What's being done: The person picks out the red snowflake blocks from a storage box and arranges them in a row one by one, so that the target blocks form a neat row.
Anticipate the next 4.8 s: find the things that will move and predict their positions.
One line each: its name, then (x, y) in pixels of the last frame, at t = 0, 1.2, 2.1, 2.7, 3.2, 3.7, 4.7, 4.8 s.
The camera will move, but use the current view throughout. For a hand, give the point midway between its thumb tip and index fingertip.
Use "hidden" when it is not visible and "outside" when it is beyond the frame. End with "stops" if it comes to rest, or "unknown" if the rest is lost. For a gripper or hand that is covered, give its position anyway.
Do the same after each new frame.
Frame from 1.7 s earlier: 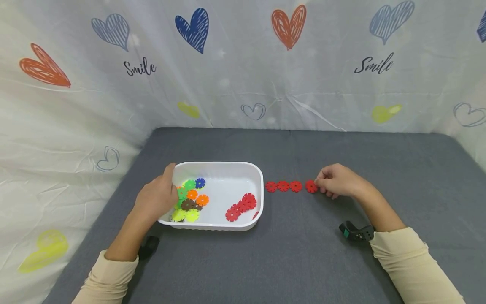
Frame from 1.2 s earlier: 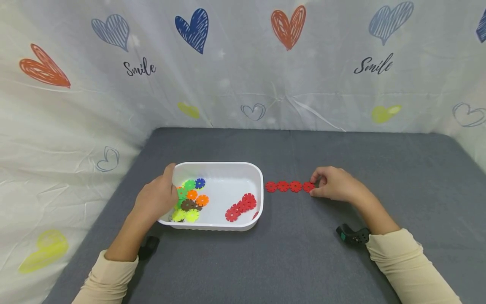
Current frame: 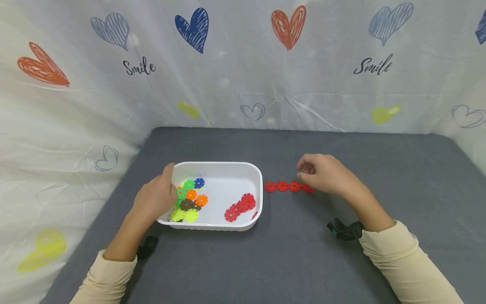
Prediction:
red snowflake block: hidden hidden hidden hidden (232, 183) (237, 180) (242, 179) (245, 180)
right hand: (296, 176) (244, 200) (231, 190) (232, 187) (232, 182) (230, 183) (246, 176) (248, 177)

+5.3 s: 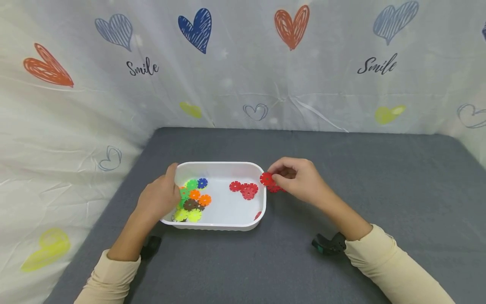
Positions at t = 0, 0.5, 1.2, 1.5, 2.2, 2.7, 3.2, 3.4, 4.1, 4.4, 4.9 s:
red snowflake block: (267, 179) (289, 177) (315, 182) (325, 185) (326, 188) stops
right hand: (270, 177) (293, 174) (316, 178) (326, 181) (329, 184) (318, 171) (265, 163) (248, 172) (239, 196) (239, 195) (234, 193)

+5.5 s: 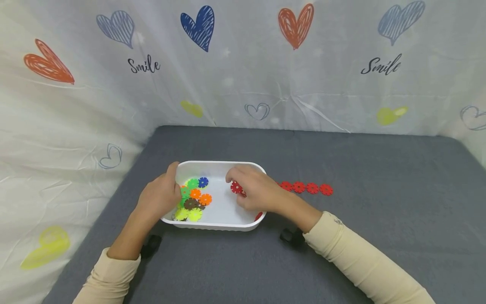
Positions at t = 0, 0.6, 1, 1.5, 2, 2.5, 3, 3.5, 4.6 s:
red snowflake block: (236, 187) (238, 182) (243, 183) (263, 177) (293, 175) (324, 184) (340, 189) stops
right hand: (231, 189) (233, 187) (239, 186) (260, 179) (291, 177) (320, 187) (337, 190) (330, 188) (241, 204)

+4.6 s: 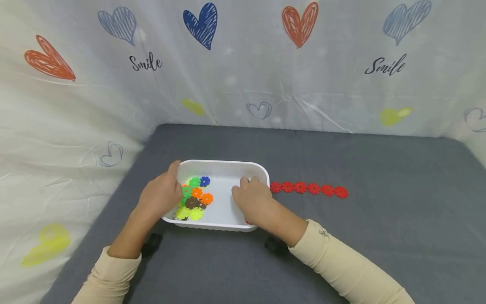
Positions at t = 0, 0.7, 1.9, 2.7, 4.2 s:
red snowflake block: hidden hidden (237, 187) (245, 188) (341, 185)
right hand: (242, 204) (239, 197) (233, 191) (244, 190) (335, 181)

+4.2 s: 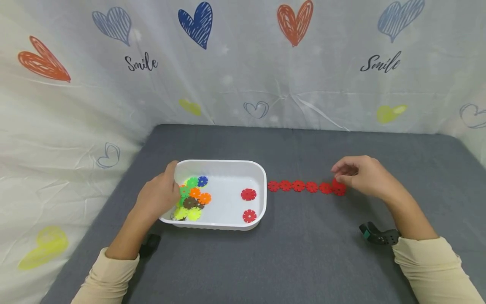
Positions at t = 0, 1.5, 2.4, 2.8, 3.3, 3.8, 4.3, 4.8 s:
red snowflake block: (339, 182) hidden (351, 188) stops
red snowflake block: (249, 216) (249, 216) (248, 220) hidden hidden hidden (238, 191) (244, 188)
right hand: (333, 178) (328, 176) (232, 208) (242, 203) (244, 198) (244, 196) (235, 190) (242, 186)

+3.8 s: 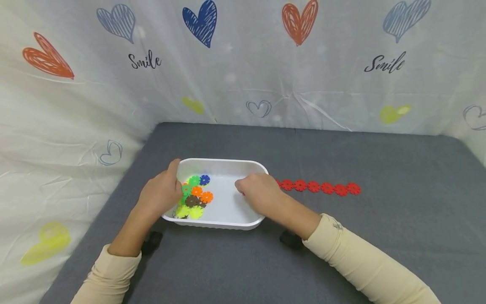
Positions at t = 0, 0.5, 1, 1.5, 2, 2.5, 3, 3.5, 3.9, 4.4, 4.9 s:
red snowflake block: hidden (240, 190) (246, 187) (259, 181) (278, 179) (310, 180) (342, 184) (365, 186) (368, 189) stops
right hand: (246, 195) (238, 189) (244, 185) (259, 180) (279, 176) (310, 178) (342, 181) (367, 182) (369, 186) (320, 175) (250, 187)

